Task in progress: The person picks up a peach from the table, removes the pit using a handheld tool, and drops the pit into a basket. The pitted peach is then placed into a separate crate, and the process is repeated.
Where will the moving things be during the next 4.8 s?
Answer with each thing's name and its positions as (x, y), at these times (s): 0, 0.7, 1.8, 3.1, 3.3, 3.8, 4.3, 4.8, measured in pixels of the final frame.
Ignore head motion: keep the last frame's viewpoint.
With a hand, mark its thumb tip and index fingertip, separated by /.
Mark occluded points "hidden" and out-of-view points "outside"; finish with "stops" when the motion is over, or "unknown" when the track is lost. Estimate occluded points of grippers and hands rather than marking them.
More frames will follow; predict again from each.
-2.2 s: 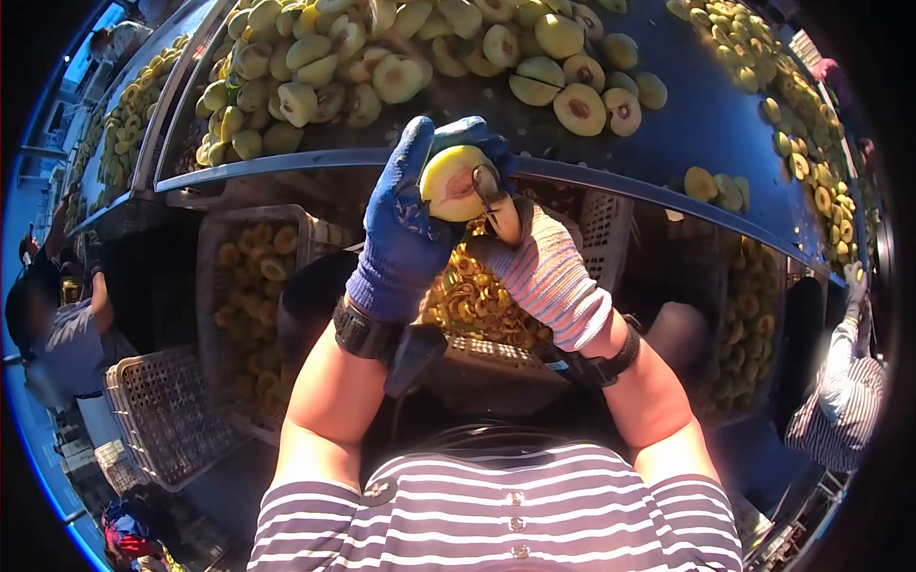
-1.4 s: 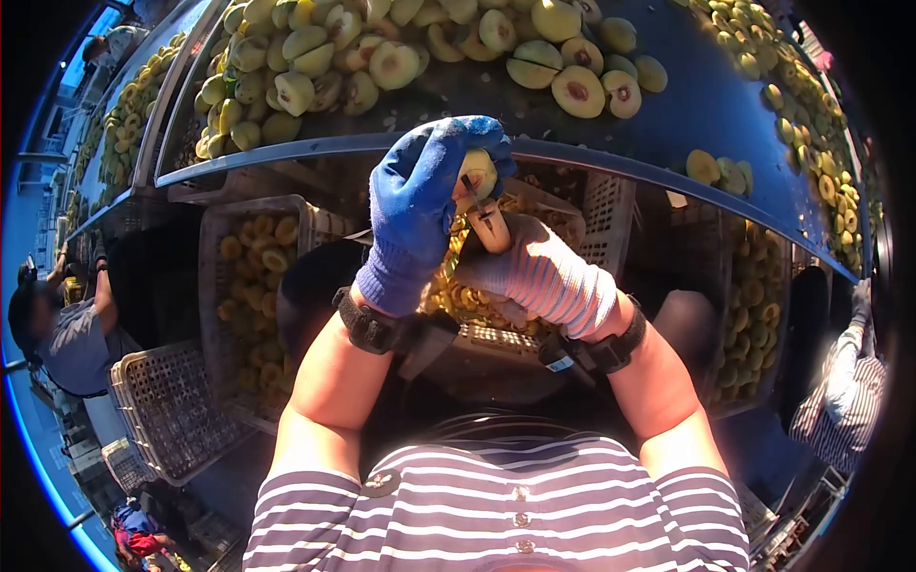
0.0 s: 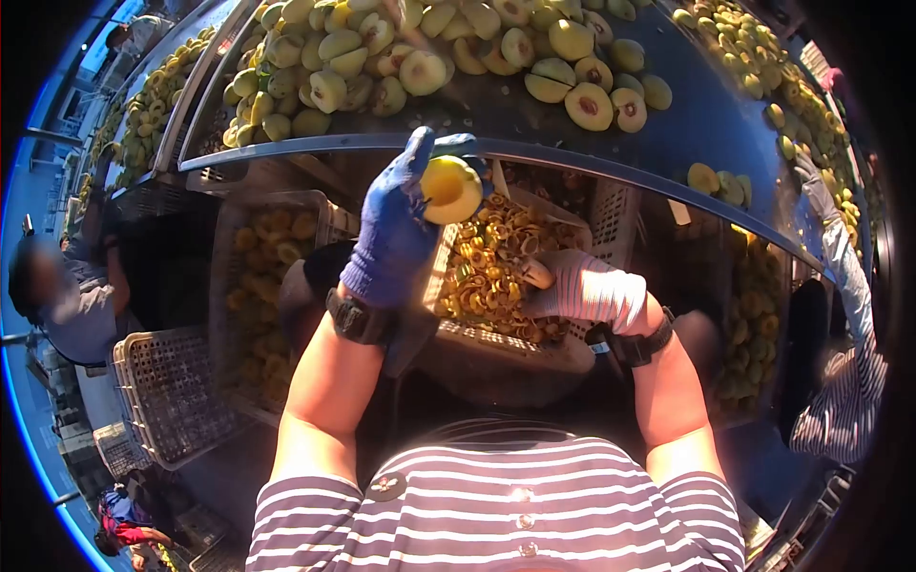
wooden-handled pitting tool: (534, 272) (542, 203) (581, 153) (494, 223) (493, 233) (523, 250) (498, 254) (504, 182)
yellow peach half: (388, 96) (389, 79) (535, 163) (482, 177) (496, 187) (472, 192) hidden hidden
yellow peach half: hidden hidden (326, 116) (326, 116) (326, 116) (326, 116) (326, 116) (387, 134)
left hand: (465, 190)/(443, 131) (407, 93)/(388, 80) (528, 161)/(530, 127) (458, 129)/(494, 150) (488, 126)/(510, 157) (446, 114)/(504, 143) (298, 123)/(264, 111) (389, 138)/(383, 106)
right hand: (526, 305)/(538, 288) (520, 232)/(534, 219) (548, 171)/(532, 173) (467, 253)/(468, 225) (463, 272)/(468, 264) (526, 306)/(524, 302) (501, 278)/(516, 255) (480, 216)/(497, 170)

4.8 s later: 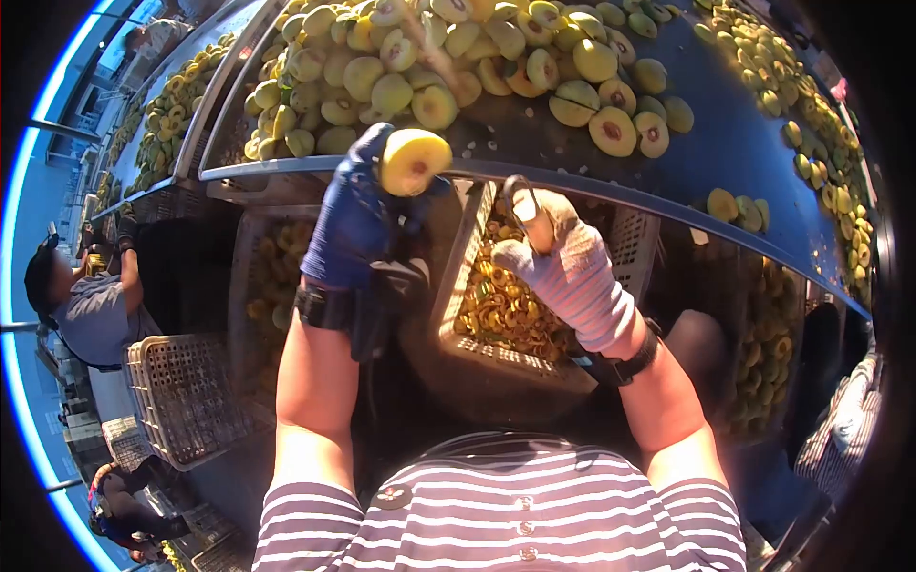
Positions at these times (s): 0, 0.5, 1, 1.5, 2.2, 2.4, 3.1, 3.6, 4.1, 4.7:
wooden-handled pitting tool: (530, 214) (576, 203) (518, 240) (515, 245) (518, 255) (515, 260) (510, 265) (509, 271) (505, 290) (537, 311)
yellow peach half: (414, 162) (492, 197) (483, 207) (497, 207) (523, 212) (522, 216) (521, 225) (524, 238) (525, 263) (338, 253)
left hand: (416, 167)/(409, 132) (512, 209)/(484, 152) (506, 218)/(480, 166) (477, 192)/(481, 166) (520, 175)/(533, 168) (522, 181)/(523, 167) (522, 189)/(538, 187) (540, 201)/(544, 204) (542, 232)/(560, 244) (330, 235)/(332, 197)
right hand: (505, 247)/(522, 203) (541, 228)/(554, 199) (495, 268)/(494, 243) (480, 285)/(490, 291) (489, 297)/(504, 309) (467, 285)/(487, 295) (488, 311)/(519, 320) (486, 318)/(509, 324) (486, 341)/(503, 340) (526, 349)/(538, 326)

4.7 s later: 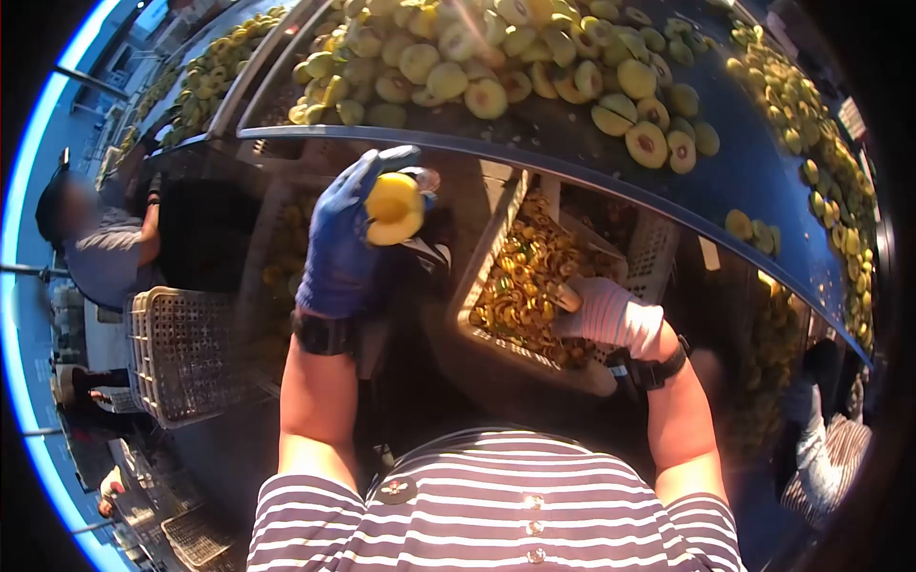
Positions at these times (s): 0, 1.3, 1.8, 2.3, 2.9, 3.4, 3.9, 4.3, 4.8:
wooden-handled pitting tool: (565, 296) (559, 229) (543, 234) (549, 234) (561, 245) (564, 249) (579, 284) (588, 279) (606, 280)
yellow peach half: (385, 116) (531, 194) (539, 199) (558, 192) (582, 208) (582, 219) (521, 202) (539, 218) (505, 208)
left hand: (391, 186)/(395, 154) (537, 240)/(522, 149) (529, 168)/(556, 175) (564, 181)/(574, 171) (590, 180)/(599, 182) (594, 185)/(607, 204) (533, 212)/(536, 146) (551, 204)/(549, 176) (496, 191)/(508, 162)
right hand: (553, 330)/(564, 312) (532, 261)/(535, 242) (531, 239)/(532, 228) (521, 270)/(524, 280) (534, 283)/(548, 290) (540, 293)/(560, 301) (565, 316)/(574, 316) (606, 293)/(610, 293) (624, 296)/(629, 296)

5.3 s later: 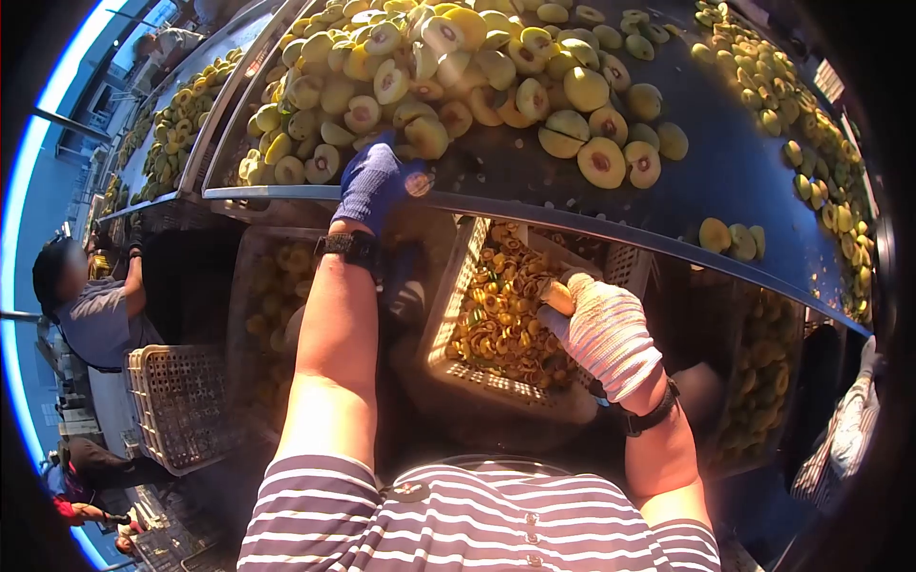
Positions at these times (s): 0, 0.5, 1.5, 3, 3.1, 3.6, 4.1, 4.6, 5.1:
wooden-handled pitting tool: (557, 296) (461, 291) (488, 293) (536, 302) (543, 295) (662, 322) (639, 315) (529, 269) (489, 276)
yellow peach half: (412, 211) (439, 270) (459, 266) hidden hidden hidden hidden hidden hidden
greenish peach half: (425, 137) (425, 137) (425, 137) (432, 124) (427, 132) (691, 215) (681, 222) stops
peach half with red pit: (601, 162) (601, 162) (601, 162) (601, 162) (601, 162) (601, 162) (593, 188) (489, 235) (456, 252)
left hand: (418, 161)/(392, 135) (430, 245)/(447, 225) (437, 224)/(485, 230) (449, 145)/(431, 112) (439, 152)/(427, 108) (692, 239)/(699, 189) (596, 194)/(600, 160) (511, 244)/(506, 178) (410, 204)/(471, 210)
right hand: (549, 310)/(569, 297) (432, 315)/(440, 276) (467, 336)/(469, 327) (527, 320)/(547, 302) (525, 312)/(547, 297) (610, 319)/(651, 289) (611, 320)/(628, 294) (503, 296)/(521, 271) (481, 302)/(488, 284)

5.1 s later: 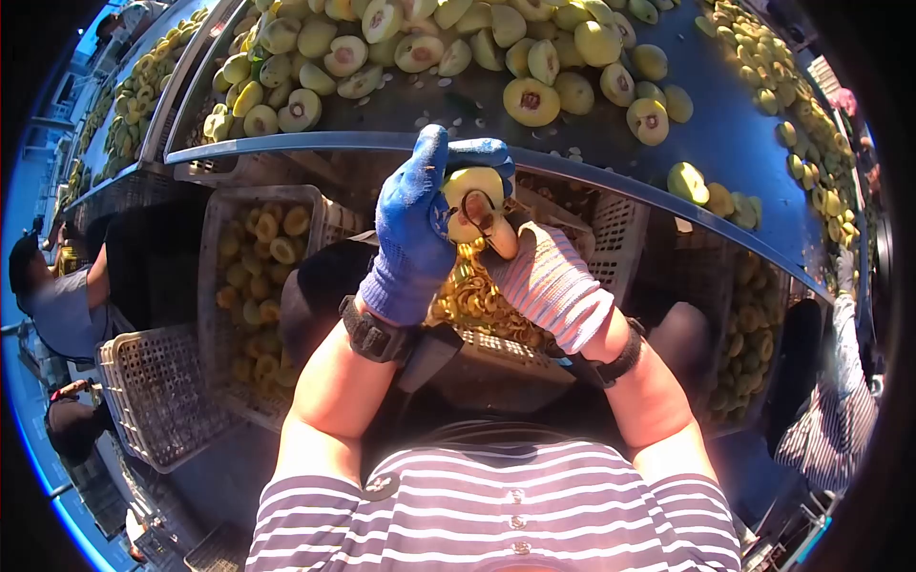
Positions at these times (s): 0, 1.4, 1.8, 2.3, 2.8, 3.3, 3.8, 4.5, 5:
wooden-handled pitting tool: (495, 229) (542, 293) (573, 279) (572, 267) (566, 261) (633, 206) (533, 230) (505, 240) (523, 259)
peach half with red pit: (472, 200) (529, 230) (287, 245) hidden hidden hidden hidden hidden hidden
peach half with red pit: (531, 102) (531, 102) (531, 102) (543, 94) (545, 200) (573, 205) (515, 202) (506, 207) (538, 222)
left hand: (425, 140)/(495, 151) (493, 145)/(567, 194) (274, 205)/(277, 173) (569, 117)/(541, 64) (552, 234)/(578, 138) (593, 258)/(579, 140) (494, 168)/(524, 138) (493, 158)/(529, 170) (553, 169)/(563, 186)
right hand: (487, 257)/(494, 238) (536, 357)/(539, 345) (573, 305)/(586, 286) (573, 292)/(589, 274) (569, 280)/(583, 261) (599, 224)/(583, 213) (513, 249)/(538, 225) (487, 256)/(488, 251) (494, 301)/(506, 319)

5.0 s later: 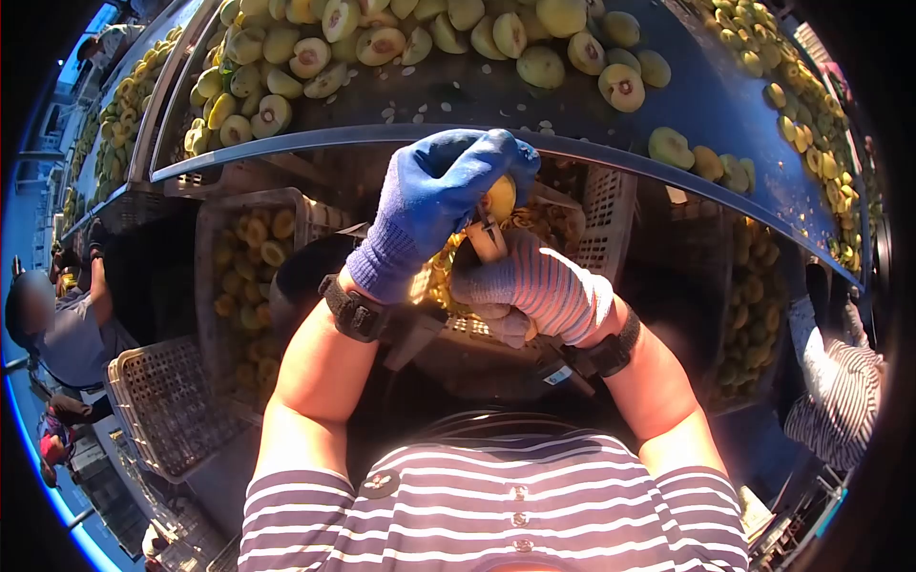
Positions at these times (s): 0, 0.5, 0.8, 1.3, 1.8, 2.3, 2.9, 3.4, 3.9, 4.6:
wooden-handled pitting tool: (485, 237) (531, 266) (556, 254) (579, 246) (586, 223) (517, 203) (482, 205) (504, 197) (483, 225) (562, 264)
peach half with red pit: (498, 197) (467, 190) (248, 256) hidden hidden hidden hidden hidden hidden hidden
yellow peach half: hidden hidden hidden hidden (549, 76) (491, 179) (456, 182) (479, 162) (485, 181) (273, 238)
left hand: (503, 139)/(520, 157) (452, 163)/(501, 128) (222, 215)/(238, 199) (575, 111)/(569, 94) (572, 58)/(563, 49) (469, 146)/(510, 121) (451, 131)/(470, 150) (467, 161)/(482, 112) (464, 117)/(504, 144) (235, 185)/(267, 168)
right hand: (457, 283)/(474, 302) (515, 323)/(521, 319) (553, 281)/(560, 264) (577, 266)/(584, 255) (580, 238)/(597, 225) (508, 233)/(531, 206) (509, 232)/(504, 199) (487, 222)/(495, 190) (462, 267)/(472, 279) (581, 288)/(586, 277)

